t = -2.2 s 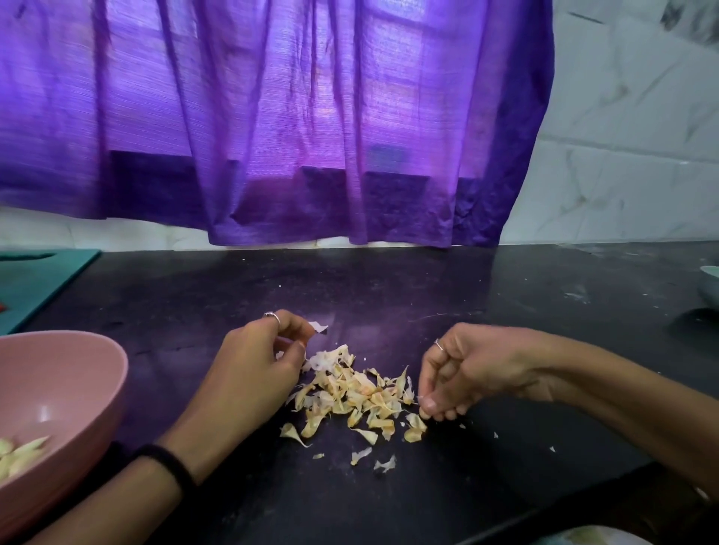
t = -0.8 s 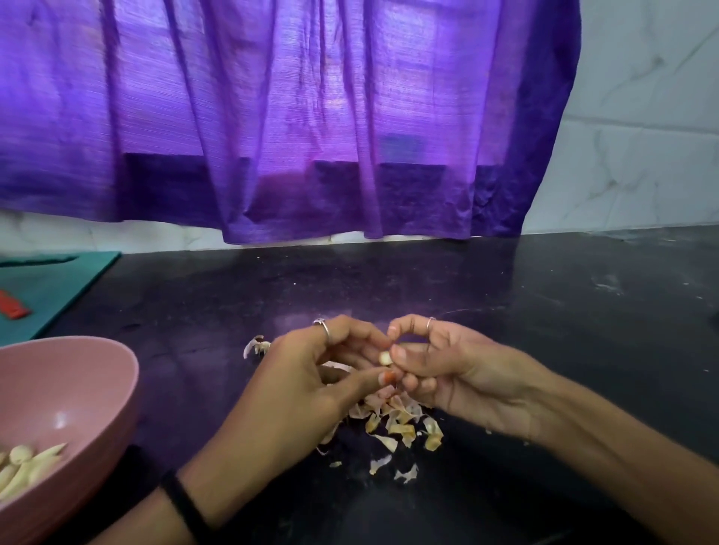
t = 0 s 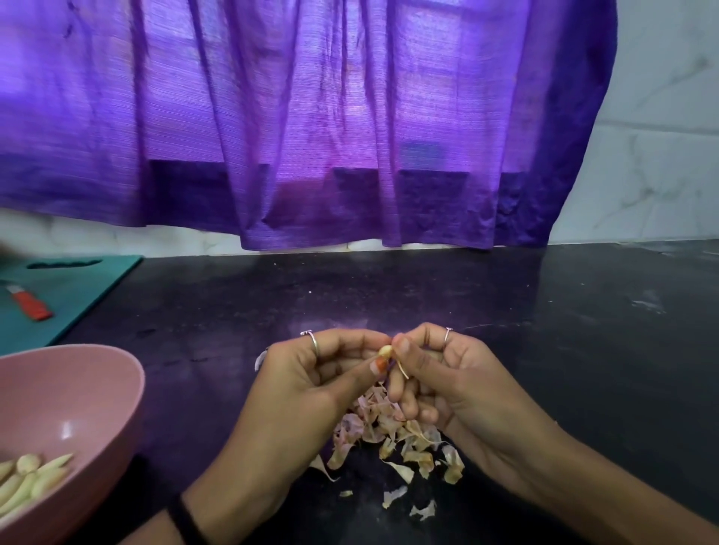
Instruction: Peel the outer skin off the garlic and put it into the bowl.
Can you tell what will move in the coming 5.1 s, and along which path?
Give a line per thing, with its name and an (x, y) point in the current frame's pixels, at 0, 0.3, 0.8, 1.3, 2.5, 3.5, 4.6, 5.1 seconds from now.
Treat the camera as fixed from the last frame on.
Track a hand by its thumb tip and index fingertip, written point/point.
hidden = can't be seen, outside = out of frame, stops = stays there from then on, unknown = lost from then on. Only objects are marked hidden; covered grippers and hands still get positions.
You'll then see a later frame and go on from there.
small garlic clove: (385, 352) (384, 354) (367, 361) (374, 372) (379, 374) (398, 355) (388, 363) (391, 361)
left hand: (393, 371)/(402, 344) (387, 365)/(395, 345) (365, 360)/(378, 354) (370, 372)/(385, 368) (372, 376)/(378, 385) (383, 369)/(378, 378) (399, 373)/(396, 360) (398, 366)/(401, 356)
right hand: (392, 344)/(386, 360) (389, 344)/(389, 362) (380, 356)/(366, 367) (371, 384)/(373, 378) (378, 388)/(376, 376) (399, 361)/(395, 338) (395, 359)/(382, 370) (394, 355)/(386, 367)

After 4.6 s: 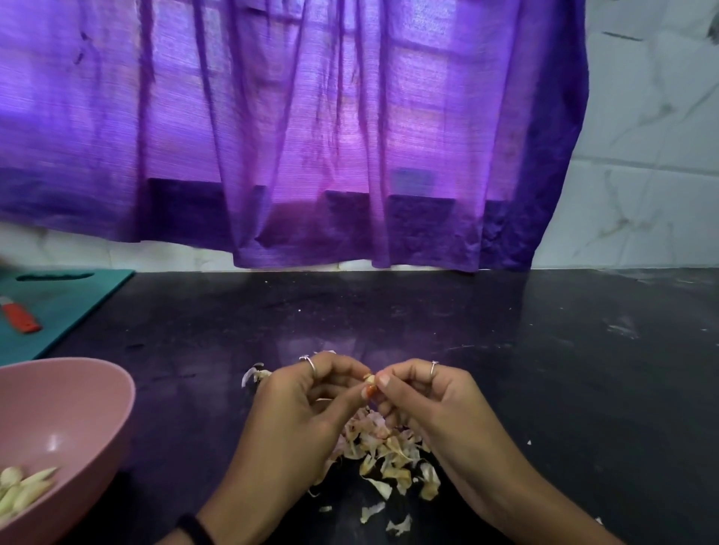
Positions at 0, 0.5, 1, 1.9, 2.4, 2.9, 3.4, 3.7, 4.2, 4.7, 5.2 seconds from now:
small garlic clove: (371, 381) (373, 378) (375, 382) (379, 377) (364, 370) (353, 359) (330, 353) (343, 362) (363, 384) (369, 388) (375, 383)
left hand: (380, 391)/(378, 378) (379, 384)/(383, 374) (378, 382)/(382, 359) (370, 371)/(367, 352) (375, 375)/(357, 338) (357, 358)/(342, 331) (333, 354)/(323, 320) (348, 369)/(334, 329) (365, 390)/(369, 350) (361, 391)/(383, 374) (379, 386)/(375, 359)
right hand: (377, 377)/(365, 388) (376, 373)/(369, 385) (375, 373)/(368, 386) (375, 368)/(374, 388) (373, 366)/(365, 384) (369, 370)/(364, 390) (379, 364)/(375, 372) (373, 384)/(391, 382) (369, 381)/(365, 384) (376, 377)/(370, 389) (378, 369)/(368, 382)

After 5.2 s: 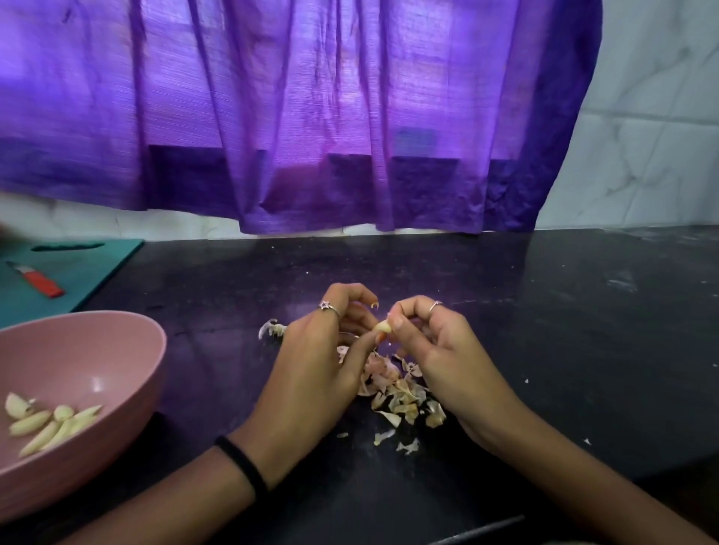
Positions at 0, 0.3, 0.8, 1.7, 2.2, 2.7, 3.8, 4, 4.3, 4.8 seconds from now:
small garlic clove: (383, 328) (392, 334) (387, 334) (338, 311) (343, 313) (264, 257) (98, 401) stops
pile of papery garlic skins: (391, 388) (391, 388) (391, 388) (391, 388) (391, 388) (391, 388) (391, 388) (391, 388) (366, 376) (365, 364)
left hand: (387, 330)/(383, 304) (387, 336)/(387, 311) (383, 335)/(407, 320) (347, 318)/(351, 300) (348, 321)/(354, 305) (264, 265)/(283, 244) (311, 331)/(328, 325) (325, 338)/(338, 337) (335, 345)/(348, 343) (348, 369)/(356, 348)
right hand: (386, 316)/(377, 327) (385, 315)/(378, 326) (389, 323)/(377, 330) (396, 327)/(391, 318) (416, 325)/(391, 307) (410, 320)/(387, 322) (411, 314)/(392, 313) (407, 337)/(392, 339) (376, 401)/(342, 360) (386, 332)/(372, 331)

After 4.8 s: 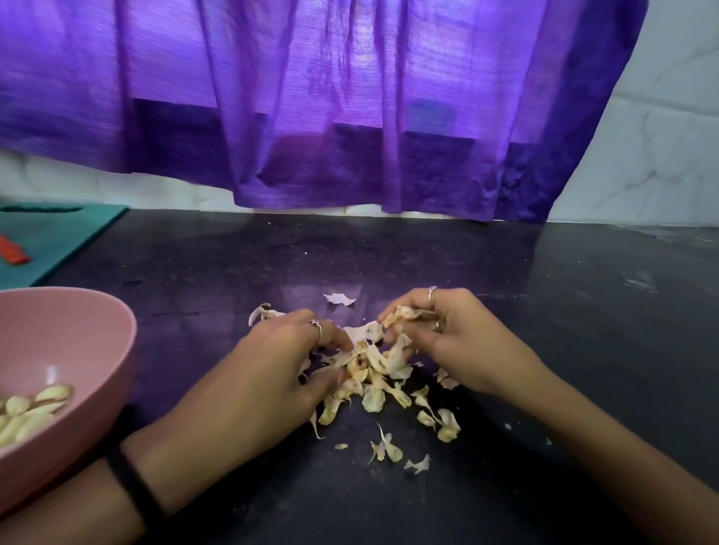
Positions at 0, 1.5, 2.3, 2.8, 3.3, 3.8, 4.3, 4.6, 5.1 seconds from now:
small garlic clove: hidden hidden (355, 319) (353, 324) (349, 309) (352, 315) (441, 356) (443, 354) (448, 350)
pile of papery garlic skins: (373, 366) (348, 373) (381, 381) stops
left hand: (350, 367)/(360, 343) (312, 325)/(333, 317) (350, 329)/(358, 306) (347, 329)/(352, 290) (339, 312)/(337, 286) (332, 307)/(340, 286) (326, 312)/(340, 301) (323, 313)/(340, 306) (326, 323)/(340, 317)
right hand: (394, 326)/(378, 324) (352, 365)/(332, 362) (355, 336)/(352, 313) (347, 342)/(341, 309) (371, 314)/(352, 314) (354, 320)/(348, 323) (438, 362)/(443, 367) (462, 383)/(470, 388) (447, 389)/(444, 395)

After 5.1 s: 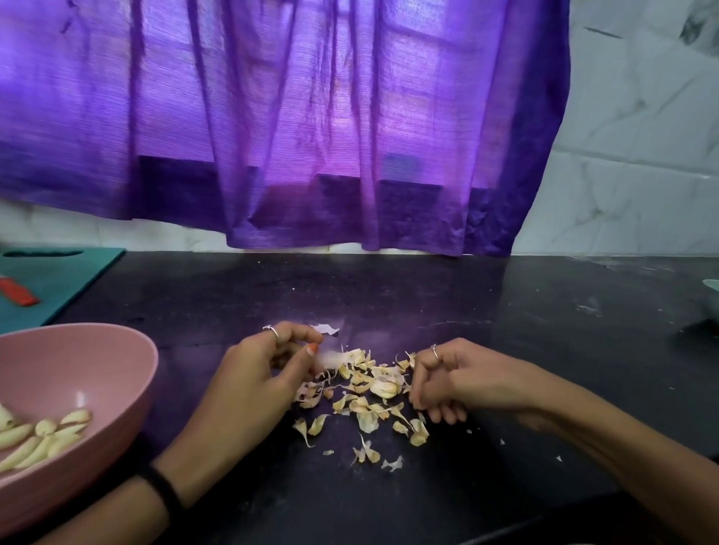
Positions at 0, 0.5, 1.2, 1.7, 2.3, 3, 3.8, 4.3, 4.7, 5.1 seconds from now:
small garlic clove: (416, 368) (419, 364) (429, 384) (374, 354) (361, 363) (368, 343) (358, 342) (367, 349) stops
left hand: (314, 348)/(326, 342) (326, 370)/(336, 334) (330, 366)/(348, 344) (382, 361)/(390, 368) (367, 375)/(369, 378) (374, 348)/(381, 339) (366, 347)/(377, 334) (365, 357)/(384, 336) (367, 355)/(385, 340) (375, 352)/(391, 342)
right hand: (418, 402)/(416, 407) (421, 376)/(426, 370) (430, 395)/(426, 392) (378, 359)/(375, 360) (359, 358)/(368, 376) (370, 340)/(365, 368) (371, 338)/(355, 352) (371, 341)/(363, 359) (367, 343)/(367, 362) (370, 342)/(373, 362)

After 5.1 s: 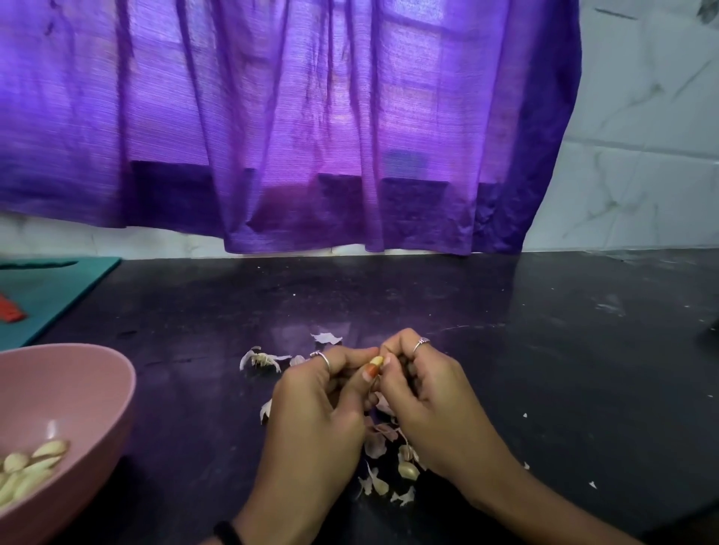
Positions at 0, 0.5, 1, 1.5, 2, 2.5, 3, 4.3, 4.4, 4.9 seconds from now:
small garlic clove: (376, 362) (384, 365) (374, 371) (365, 354) (380, 370) (377, 373) (385, 375) (384, 379) (385, 379) (391, 374)
left hand: (379, 367)/(397, 356) (377, 369)/(404, 353) (358, 362)/(387, 362) (364, 359)/(381, 337) (381, 372)/(379, 374) (375, 374)/(380, 380) (373, 376)/(384, 377) (374, 378)/(395, 371) (374, 378)/(391, 353) (379, 377)/(392, 368)
right hand: (373, 355)/(377, 378) (385, 359)/(380, 379) (395, 368)/(390, 392) (389, 356)/(373, 351) (386, 366)/(377, 377) (379, 368)/(380, 380) (390, 364)/(386, 390) (383, 366)/(385, 385) (385, 368)/(386, 386) (395, 366)/(387, 382)

